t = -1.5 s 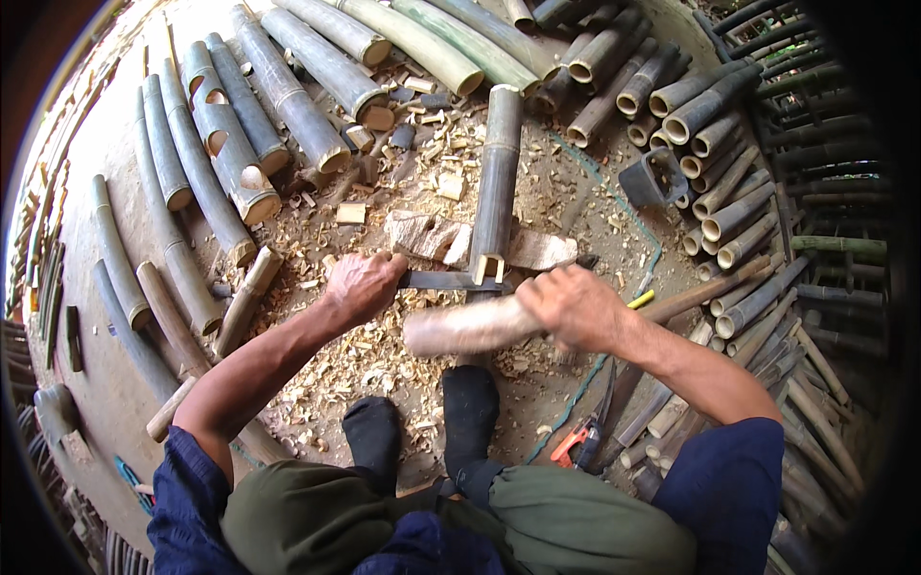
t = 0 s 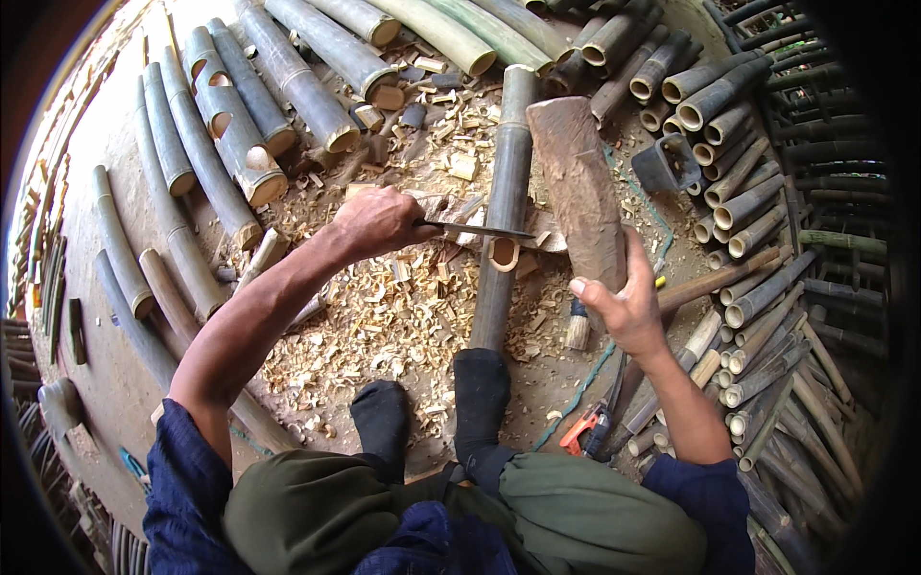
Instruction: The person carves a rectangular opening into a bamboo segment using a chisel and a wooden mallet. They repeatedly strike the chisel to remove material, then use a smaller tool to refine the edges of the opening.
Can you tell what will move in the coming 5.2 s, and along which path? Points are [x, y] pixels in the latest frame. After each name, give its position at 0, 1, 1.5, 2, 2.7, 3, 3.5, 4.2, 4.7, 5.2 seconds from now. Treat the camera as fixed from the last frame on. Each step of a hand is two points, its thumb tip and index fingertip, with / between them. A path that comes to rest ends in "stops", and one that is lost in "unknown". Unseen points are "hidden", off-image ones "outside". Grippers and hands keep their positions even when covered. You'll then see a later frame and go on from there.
long knife with dark handle: [449, 227] [451, 237] [440, 250] [424, 260] [444, 251] [342, 196] [329, 225] stops
wooden club mallet: [581, 201] [517, 228] [524, 203] [484, 315] [521, 315] [538, 368] [525, 401] [525, 401] hidden hidden
carving knife with black-wrapped wooden handle: [578, 316] [578, 316] [578, 316] [578, 316] [578, 316] [578, 316] [578, 316] [578, 316] [578, 316] [627, 359]
left hand: [437, 235]/[402, 231] [436, 241]/[403, 236] [422, 264]/[401, 256] [390, 259]/[378, 255] [415, 249]/[402, 255] [332, 243]/[313, 226] [392, 292]/[391, 270] [318, 381]/[312, 367] [179, 415]/[175, 397] [589, 431]/[601, 402]
right hand: [579, 280]/[594, 231] [544, 283]/[555, 241] [537, 272]/[542, 227] [544, 295]/[541, 262] [577, 320]/[570, 287] [544, 410]/[564, 374] [544, 291]/[541, 313] [668, 212]/[646, 203] [602, 297]/[609, 297] [562, 293]/[591, 268]

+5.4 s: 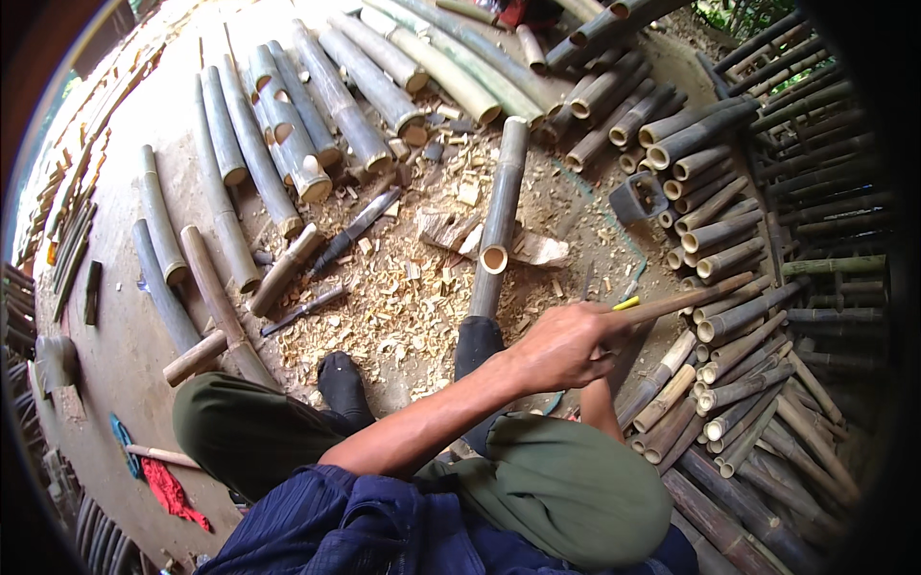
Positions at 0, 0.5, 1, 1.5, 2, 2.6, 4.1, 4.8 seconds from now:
carving knife with black-wrapped wooden handle: [557, 301] [528, 317] [531, 242] [537, 277] [452, 301] [441, 297] [454, 264] [443, 266]
left hand: [601, 356]/[620, 329] [523, 354]/[567, 323] [550, 250]/[556, 196] [559, 292]/[560, 220] [440, 336]/[434, 299] [412, 326]/[410, 315] [420, 277]/[408, 270] [413, 288]/[404, 279]
right hand: [544, 329]/[567, 308] [514, 339]/[533, 322] [543, 250]/[543, 243] [544, 295]/[544, 276] [498, 282]/[474, 288] [484, 282]/[463, 291] [487, 265]/[468, 263] [478, 265]/[465, 264]

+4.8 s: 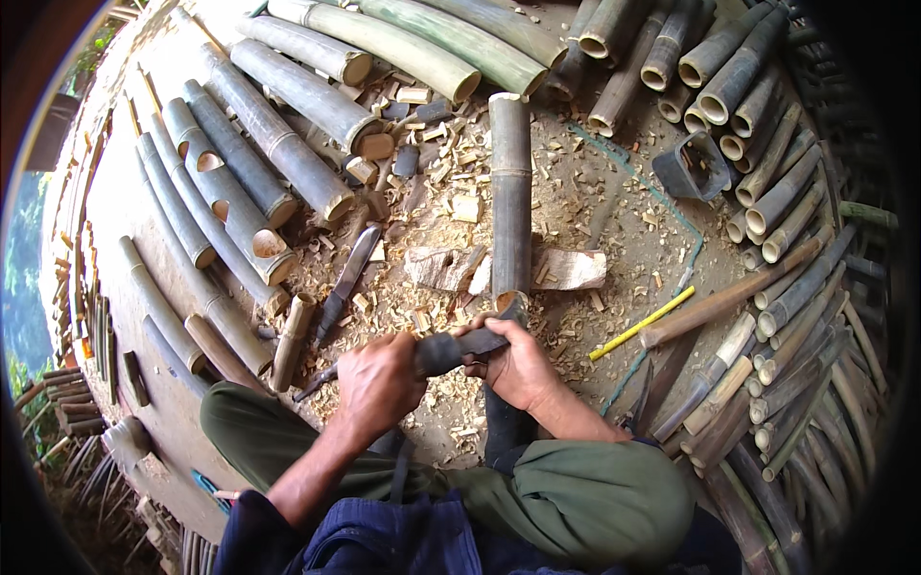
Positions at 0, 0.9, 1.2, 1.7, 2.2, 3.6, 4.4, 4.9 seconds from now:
carving knife with black-wrapped wooden handle: [443, 352] [517, 390] [488, 397] [536, 369] [583, 339] [560, 293] [585, 360] [460, 390]
left hand: [418, 374]/[406, 363] [513, 425]/[498, 415] [503, 428]/[487, 405] [461, 331]/[452, 339] [584, 368]/[620, 327] [579, 308]/[547, 230] [575, 379]/[598, 330] [434, 406]/[425, 386]
right hand: [491, 320]/[475, 323] [514, 341]/[511, 357] [498, 347]/[494, 364] [504, 304]/[475, 309] [559, 334]/[566, 330] [564, 285]/[558, 266] [564, 361]/[564, 320] [504, 345]/[481, 354]

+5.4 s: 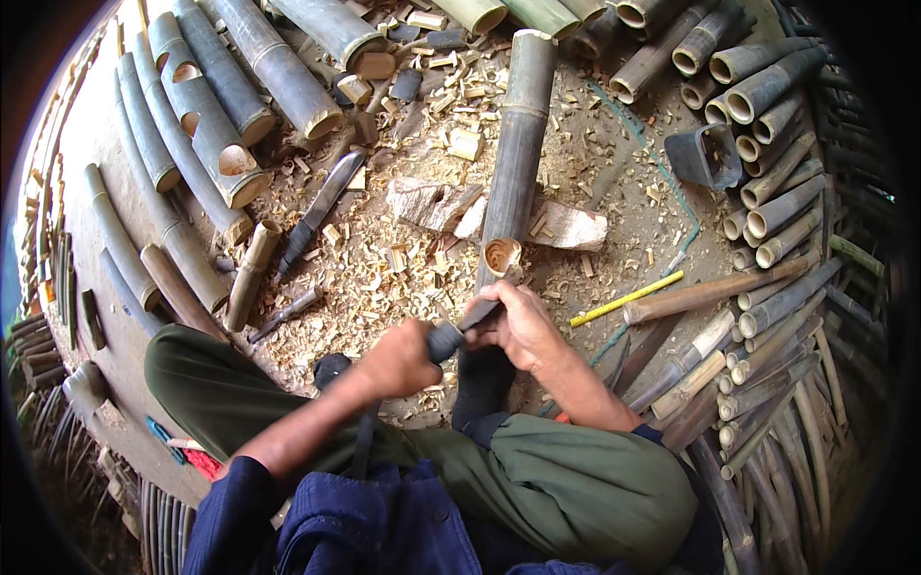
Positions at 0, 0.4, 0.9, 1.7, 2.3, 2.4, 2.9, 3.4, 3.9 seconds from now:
carving knife with black-wrapped wooden handle: [446, 339] [455, 341] [486, 267] [468, 294] [582, 268] [581, 254] [581, 273] [577, 301] [590, 343]
left hand: [437, 372]/[429, 349] [469, 376]/[450, 342] [424, 259]/[421, 264] [446, 330]/[424, 326] [588, 285]/[635, 232] [580, 264]/[609, 191] [597, 300]/[627, 220] [588, 322]/[601, 246] [328, 269]/[307, 242]
right hand: [489, 286]/[472, 304] [478, 284]/[468, 303] [494, 252]/[475, 251] [490, 274]/[468, 273] [572, 265]/[580, 248] [563, 244]/[567, 221] [576, 293]/[576, 268] [563, 314]/[555, 285] [586, 299]/[589, 298]

